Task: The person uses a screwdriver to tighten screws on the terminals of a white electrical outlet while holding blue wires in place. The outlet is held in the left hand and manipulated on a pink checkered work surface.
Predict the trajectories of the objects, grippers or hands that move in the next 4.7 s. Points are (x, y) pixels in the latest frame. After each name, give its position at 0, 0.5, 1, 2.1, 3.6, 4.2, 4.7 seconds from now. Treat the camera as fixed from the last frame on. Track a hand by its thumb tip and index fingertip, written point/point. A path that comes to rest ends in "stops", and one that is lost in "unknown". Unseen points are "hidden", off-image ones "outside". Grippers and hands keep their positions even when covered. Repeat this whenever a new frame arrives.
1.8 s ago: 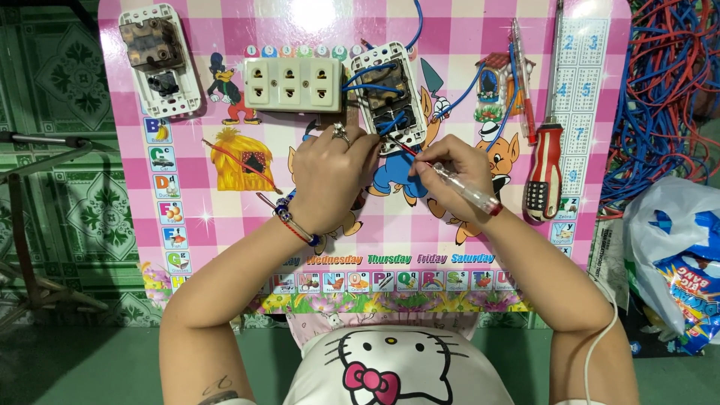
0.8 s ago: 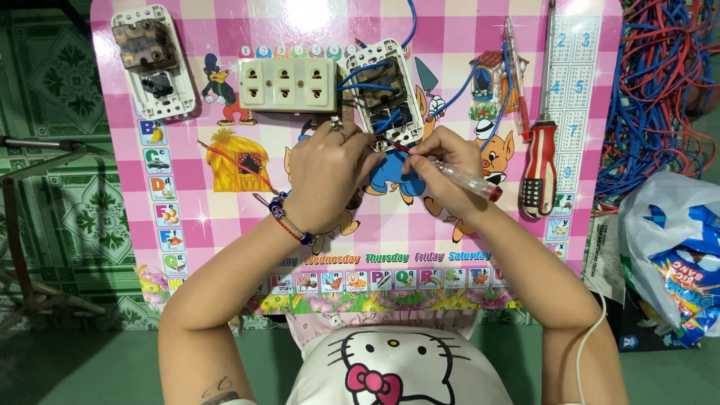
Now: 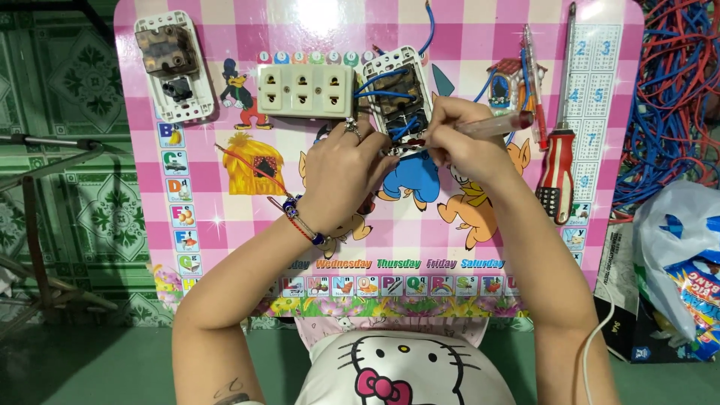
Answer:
clear and red tester screwdriver: (475, 129) (484, 134) (444, 200) (475, 159) (459, 175) (475, 148) (473, 149)
right hand: (432, 138)/(434, 148) (438, 137)/(438, 145) (411, 165)/(430, 182) (430, 149)/(442, 165) (422, 153)/(437, 174) (431, 146)/(439, 157) (430, 146)/(437, 157)

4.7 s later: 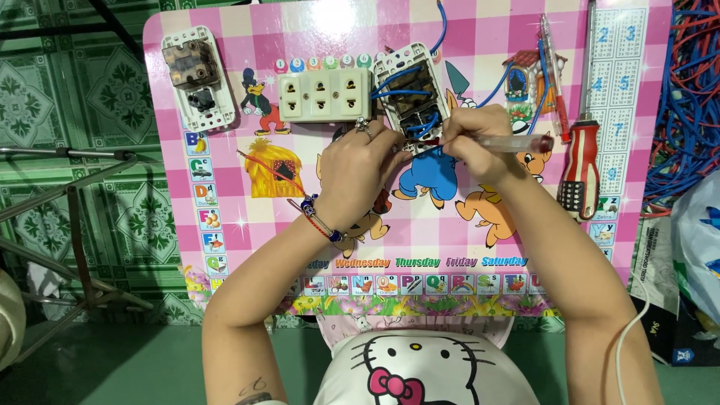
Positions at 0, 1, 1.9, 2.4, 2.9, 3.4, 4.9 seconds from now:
white outlet with blue wires: (413, 94) (426, 92) (426, 92) (426, 92) (430, 90) (429, 89) (419, 124)
clear and red tester screwdriver: (491, 143) (691, 93) (538, 170) (529, 182) (525, 190) (515, 194) (519, 211)
left hand: (408, 153)/(398, 144) (470, 139)/(476, 120) (409, 166)/(420, 148) (390, 181)/(396, 169) (449, 159)/(416, 121) (429, 141)/(418, 119) (431, 176)/(422, 144)
right hand: (446, 142)/(453, 152) (549, 116)/(562, 103) (529, 177)/(521, 156) (548, 209)/(503, 168) (552, 192)/(504, 169) (538, 198)/(496, 185) (507, 212)/(509, 209)

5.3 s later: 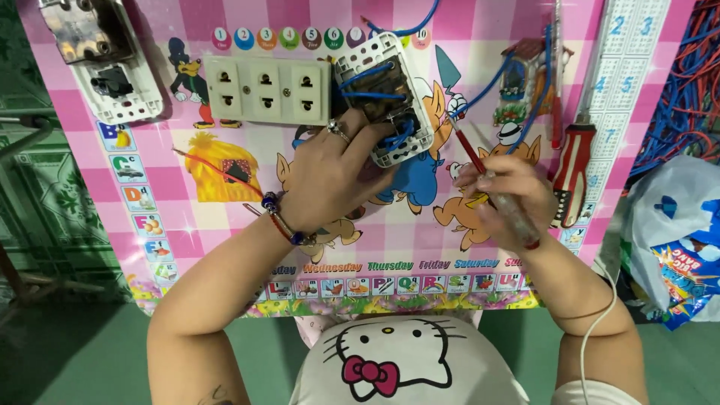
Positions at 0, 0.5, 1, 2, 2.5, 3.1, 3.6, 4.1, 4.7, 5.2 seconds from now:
white outlet with blue wires: (384, 99) (379, 98) (369, 93) (374, 93) (361, 88) (367, 86) (360, 85) stops
clear and red tester screwdriver: (494, 189) (483, 182) (480, 172) (474, 167) (473, 165) (484, 169) (460, 163) (478, 170) stops
left hand: (391, 158)/(388, 128) (386, 157)/(383, 128) (392, 149)/(373, 117) (392, 148)/(369, 116) (385, 146)/(367, 110) (388, 153)/(373, 121) (386, 146)/(372, 112) stops
right hand: (478, 203)/(481, 187) (494, 193)/(494, 174) (487, 185)/(516, 176) (494, 178)/(503, 168) (501, 175)/(508, 164) (498, 190)/(515, 180) (481, 178)/(479, 163) (491, 179)/(504, 176) (489, 182)/(503, 183) (489, 182)/(501, 183)

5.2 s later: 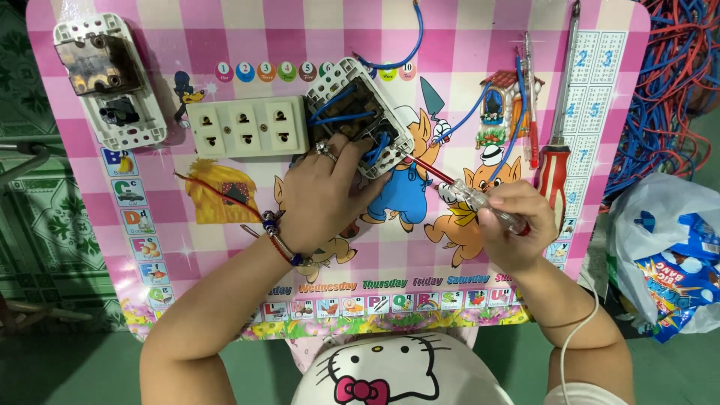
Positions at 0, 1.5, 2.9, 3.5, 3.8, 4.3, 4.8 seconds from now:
clear and red tester screwdriver: (469, 194) (458, 191) (449, 185) (456, 184) (454, 185) (452, 183) (448, 185)
right hand: (481, 205)/(492, 206) (471, 201)/(480, 198) (456, 196)/(465, 183) (465, 192)/(473, 189) (461, 189)/(468, 187) (469, 190)/(469, 185) (461, 192)/(473, 173)

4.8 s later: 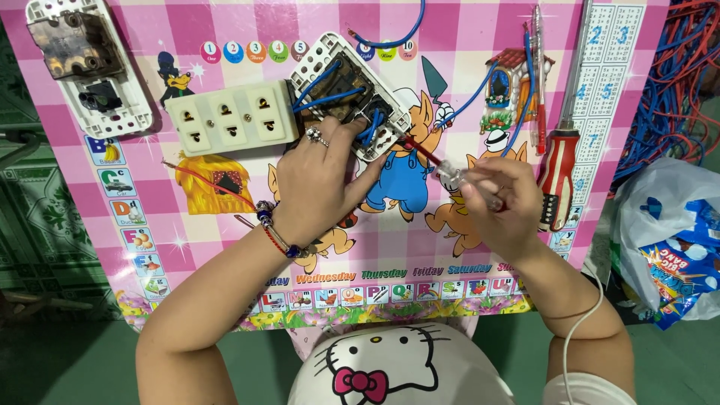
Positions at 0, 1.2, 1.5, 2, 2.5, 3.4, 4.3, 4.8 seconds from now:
clear and red tester screwdriver: (451, 173) (446, 162) (452, 164) (467, 166) (464, 168) (455, 171) (460, 173) (462, 171)
right hand: (464, 180)/(478, 160) (454, 175)/(454, 149) (474, 181)/(471, 158) (501, 183)/(495, 169) (496, 181)/(491, 169) (476, 181)/(472, 171) (477, 183)/(485, 180) (474, 185)/(482, 187)

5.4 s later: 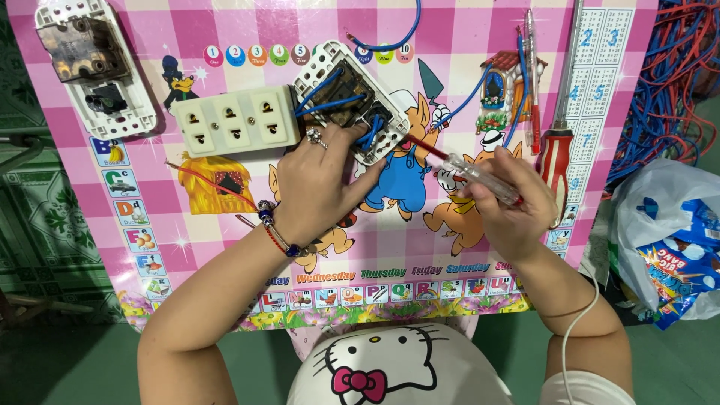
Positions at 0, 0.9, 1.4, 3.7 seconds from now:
white outlet with blue wires: (351, 102) (354, 110) (354, 127) (353, 125)
clear and red tester screwdriver: (461, 168) (435, 205) (426, 179) (432, 175)
cream triple socket block: (236, 121) (239, 130) (239, 132) (248, 132)
left hand: (384, 156)/(363, 130) (380, 164)/(367, 142) (387, 183)/(374, 155) unknown
right hand: (474, 184)/(493, 150) (419, 149)/(416, 164) (396, 153)/(396, 155) (403, 160)/(400, 155)

